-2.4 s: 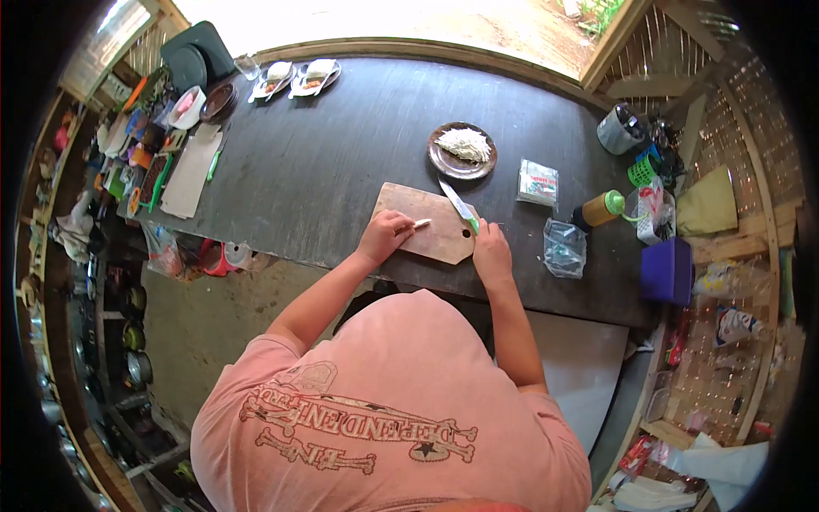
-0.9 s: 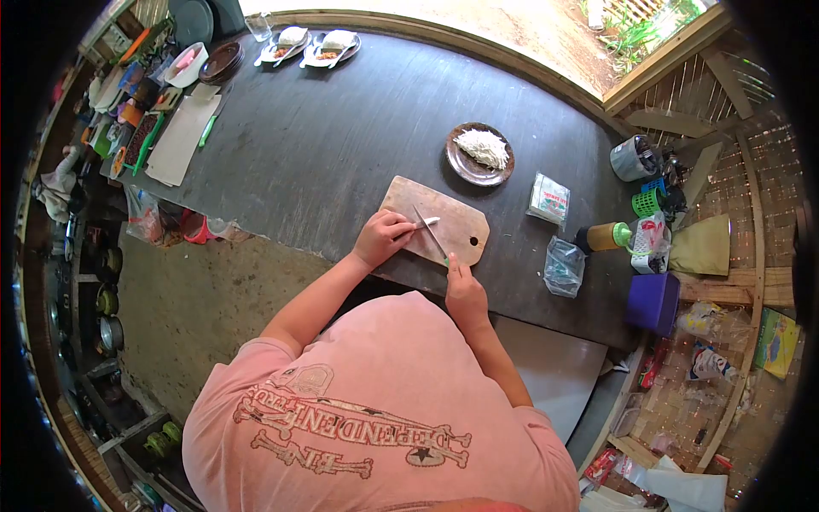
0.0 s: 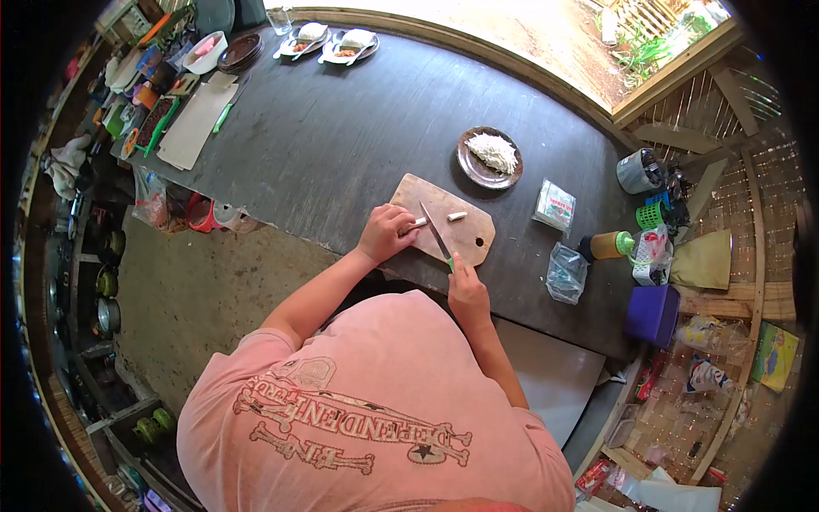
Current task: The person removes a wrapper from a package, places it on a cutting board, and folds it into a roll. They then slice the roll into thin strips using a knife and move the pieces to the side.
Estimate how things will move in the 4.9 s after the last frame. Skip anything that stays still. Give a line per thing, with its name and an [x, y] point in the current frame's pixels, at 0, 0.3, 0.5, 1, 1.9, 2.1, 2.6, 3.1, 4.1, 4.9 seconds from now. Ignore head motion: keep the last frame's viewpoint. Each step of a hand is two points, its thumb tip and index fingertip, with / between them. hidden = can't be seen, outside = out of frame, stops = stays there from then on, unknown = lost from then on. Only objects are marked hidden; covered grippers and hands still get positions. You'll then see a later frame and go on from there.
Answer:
green-handled knife: [439, 237] [435, 240] [430, 240] [423, 241] [431, 245] [451, 250] [483, 251] [481, 259] [479, 257] [459, 245]
white rolled wrapper: [417, 223] [415, 222] [416, 222] [411, 224] [408, 223] [401, 210] [419, 221] [422, 212] hidden hidden
left hand: [415, 228]/[412, 221] [406, 228]/[403, 223] [407, 228]/[405, 224] [406, 229]/[404, 226] [403, 227]/[400, 220] [401, 214]/[399, 208] [428, 223]/[426, 213] [437, 217]/[436, 210] [456, 213]/[458, 210] [449, 220]/[449, 218]
right hand: [451, 273]/[457, 249] [447, 275]/[452, 251] [445, 275]/[448, 252] [444, 278]/[443, 253] [445, 275]/[446, 252] [461, 286]/[465, 263] [481, 286]/[492, 267] [480, 291]/[491, 274] [474, 290]/[487, 272] [451, 282]/[466, 265]

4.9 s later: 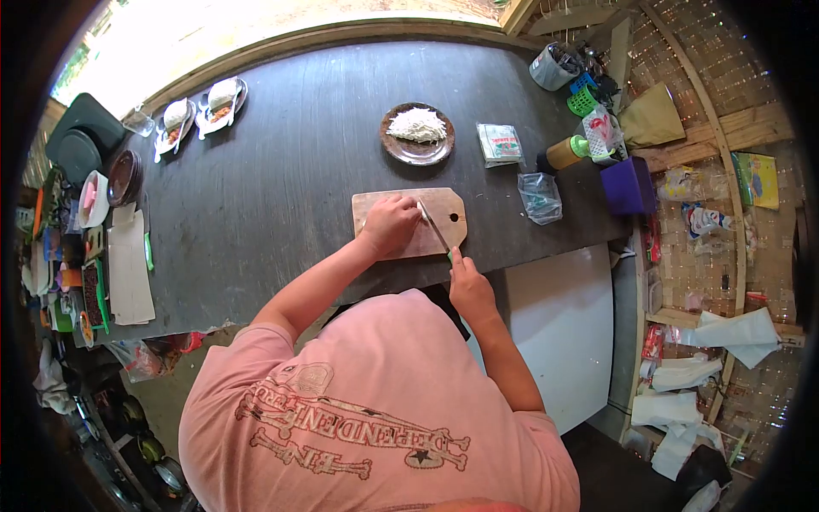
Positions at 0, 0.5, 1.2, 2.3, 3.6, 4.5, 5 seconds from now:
green-handled knife: [439, 233] [439, 232] [447, 239] [439, 237] [461, 234] stops
right hand: [452, 269]/[455, 247] [451, 267]/[454, 244] [453, 273]/[459, 250] [449, 271]/[452, 247] [472, 271]/[476, 249] [475, 266]/[477, 244] [471, 261]/[473, 241]

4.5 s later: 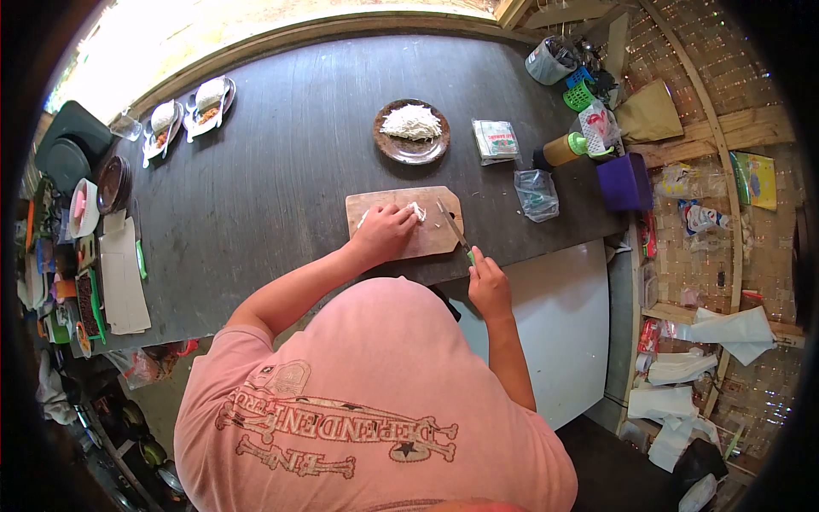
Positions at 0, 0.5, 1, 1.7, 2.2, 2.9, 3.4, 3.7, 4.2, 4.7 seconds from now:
green-handled knife: [458, 233] [455, 230] [458, 236] [455, 222] [453, 224] [441, 237] [432, 230] [447, 227] [444, 231] [435, 233]
right hand: [472, 267]/[474, 244] [468, 261]/[470, 241] [470, 268]/[473, 249] [466, 255]/[469, 234] [464, 254]/[466, 235] [455, 268]/[457, 248] [443, 262]/[448, 240] [452, 260]/[458, 239] [449, 262]/[455, 240] [442, 266]/[448, 243]

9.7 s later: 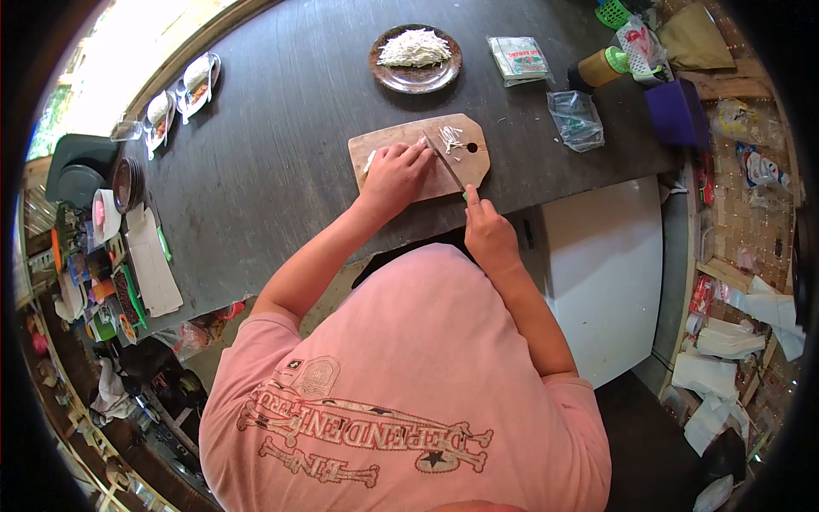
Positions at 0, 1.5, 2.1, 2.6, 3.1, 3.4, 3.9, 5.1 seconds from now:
green-handled knife: [448, 168] [456, 163] [456, 160] [455, 158] [453, 157] [453, 157] [450, 156] [463, 149]
right hand: [470, 211]/[468, 183] [480, 198]/[478, 172] [484, 195]/[481, 170] [485, 193]/[481, 167] [485, 191]/[479, 165] [484, 191]/[478, 165] [485, 188]/[476, 163] [490, 183]/[487, 157]

